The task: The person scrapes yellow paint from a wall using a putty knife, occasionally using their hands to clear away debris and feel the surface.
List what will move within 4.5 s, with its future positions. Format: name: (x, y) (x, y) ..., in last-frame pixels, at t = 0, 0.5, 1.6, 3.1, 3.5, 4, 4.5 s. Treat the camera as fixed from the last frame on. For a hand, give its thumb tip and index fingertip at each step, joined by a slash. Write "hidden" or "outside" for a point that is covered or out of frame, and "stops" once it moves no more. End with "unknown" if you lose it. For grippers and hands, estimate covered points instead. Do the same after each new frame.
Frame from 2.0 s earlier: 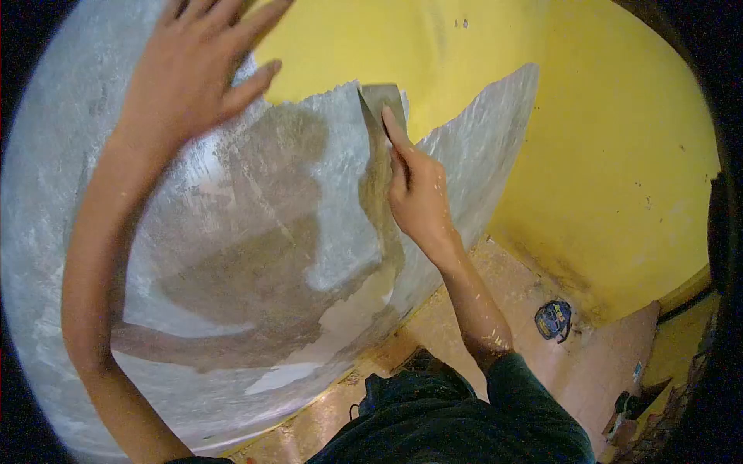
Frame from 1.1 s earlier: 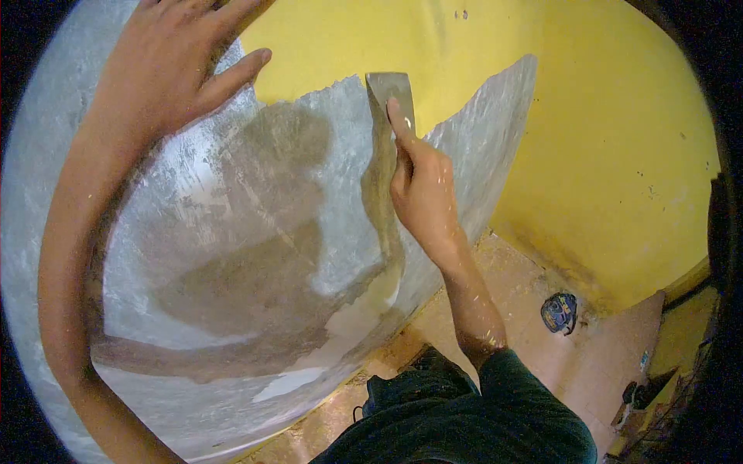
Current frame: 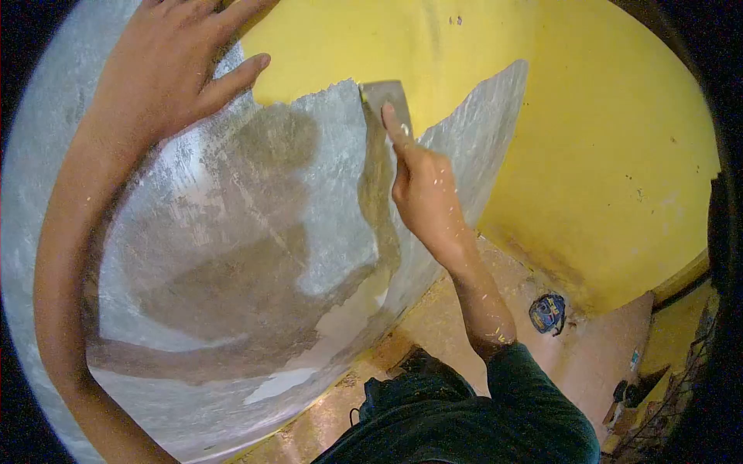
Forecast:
metal putty knife with wooden handle: (394, 117) (390, 107) (392, 145) (394, 108) (397, 137) (399, 126) (396, 112)
left hand: (258, 57)/outside (265, 58)/outside (276, 42)/outside (279, 58)/outside (274, 62)/outside (268, 60)/outside (273, 66)/outside
right hand: (404, 161)/(387, 107) (401, 153)/(384, 98) (398, 178)/(389, 141) (401, 150)/(389, 94) (404, 180)/(392, 128) (406, 178)/(394, 120) (405, 156)/(391, 103)

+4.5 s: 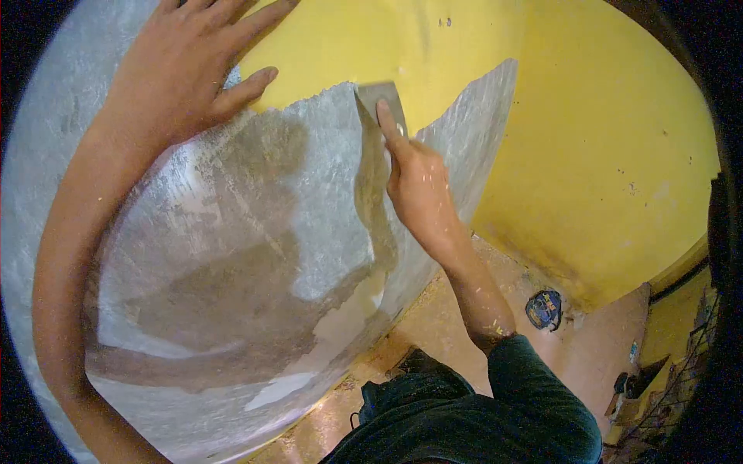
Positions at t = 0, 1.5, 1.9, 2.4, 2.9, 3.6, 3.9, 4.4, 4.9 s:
metal putty knife with wooden handle: (388, 115) (388, 124) (419, 177) (463, 244) (433, 236) (383, 105) (382, 110) (450, 225) (408, 143)
left hand: (266, 71)/outside (273, 72)/outside (283, 112)/(318, 31) (322, 75)/(355, 7) (297, 20)/outside outside outside (344, 159)/(382, 116) outside
right hand: (398, 159)/(383, 106) (396, 163)/(382, 116) (426, 217)/(422, 178) (463, 278)/(466, 244) (440, 263)/(434, 229) (392, 147)/(379, 102) (387, 149)/(377, 105) (439, 263)/(453, 224) (408, 174)/(407, 136)

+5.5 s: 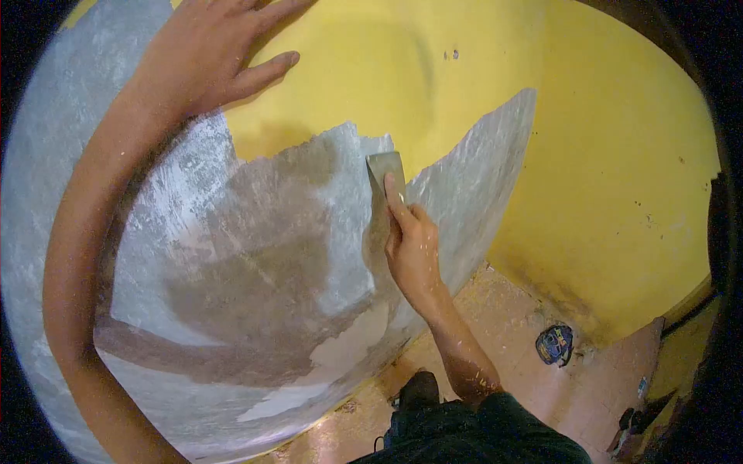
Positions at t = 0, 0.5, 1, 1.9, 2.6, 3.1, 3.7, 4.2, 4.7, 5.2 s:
metal putty knife with wooden handle: (391, 181) (398, 164) (406, 158) (404, 165) (408, 158) (407, 153) (405, 158) (405, 158) (404, 162) (384, 174)
right hand: (393, 210)/(385, 170) (406, 199)/(395, 156) (407, 191)/(400, 148) (406, 193)/(400, 148) (409, 188)/(402, 144) (408, 188)/(404, 138) (403, 181)/(397, 143) (400, 182)/(395, 144) (396, 181)/(394, 145) (377, 193)/(378, 152)

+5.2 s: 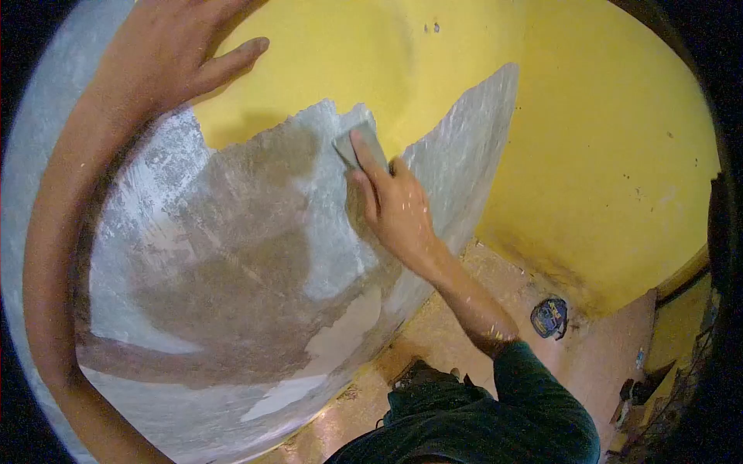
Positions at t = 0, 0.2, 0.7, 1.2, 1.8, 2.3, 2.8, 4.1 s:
metal putty knife with wooden handle: (367, 153) (391, 187) (454, 349) (410, 357) (354, 201) (314, 191) (320, 185) (347, 176)
right hand: (361, 174)/(359, 130) (375, 209)/(396, 163) (452, 355)/(433, 364) (420, 373)/(402, 393) (361, 226)/(335, 243) (334, 238)/(320, 204) (341, 230)/(340, 206) (370, 224)/(369, 181)

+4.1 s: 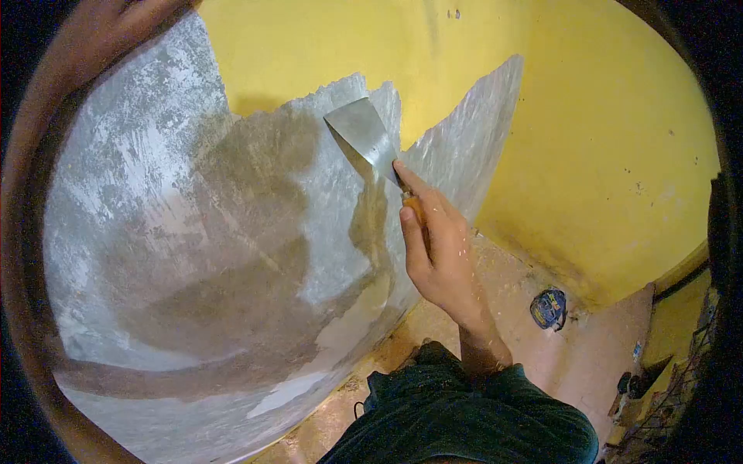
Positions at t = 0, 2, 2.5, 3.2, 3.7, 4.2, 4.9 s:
metal putty knife with wooden handle: (378, 154) (410, 135) (405, 134) (405, 124) (408, 115) (402, 125) (396, 137)
right hand: (403, 205)/(402, 160) (422, 191)/(411, 139) (416, 184)/(406, 134) (412, 185)/(403, 134) (414, 181)/(406, 130) (413, 189)/(401, 135) (408, 182)/(398, 127)

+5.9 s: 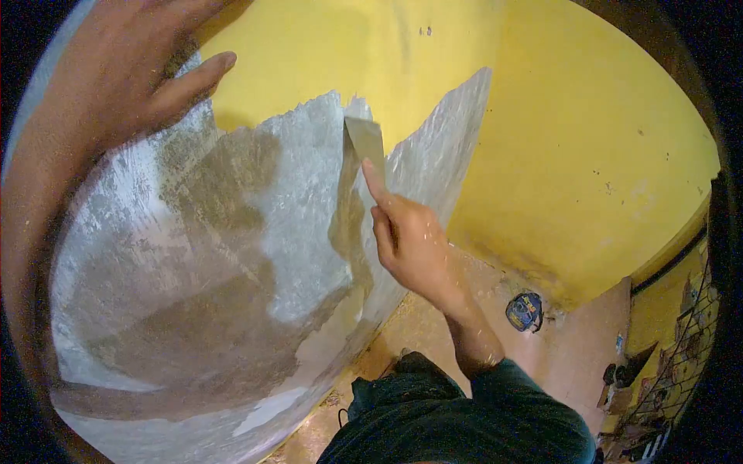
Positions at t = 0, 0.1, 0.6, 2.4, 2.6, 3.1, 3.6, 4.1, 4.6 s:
metal putty knife with wooden handle: (369, 153) (376, 130) (375, 132) (369, 137) (361, 161) (365, 147) (362, 144) (365, 131) (366, 130)
right hand: (381, 205)/(368, 152) (386, 188)/(375, 134) (380, 191)/(370, 135) (375, 200)/(367, 143) (373, 211)/(363, 156) (372, 200)/(364, 141) stops

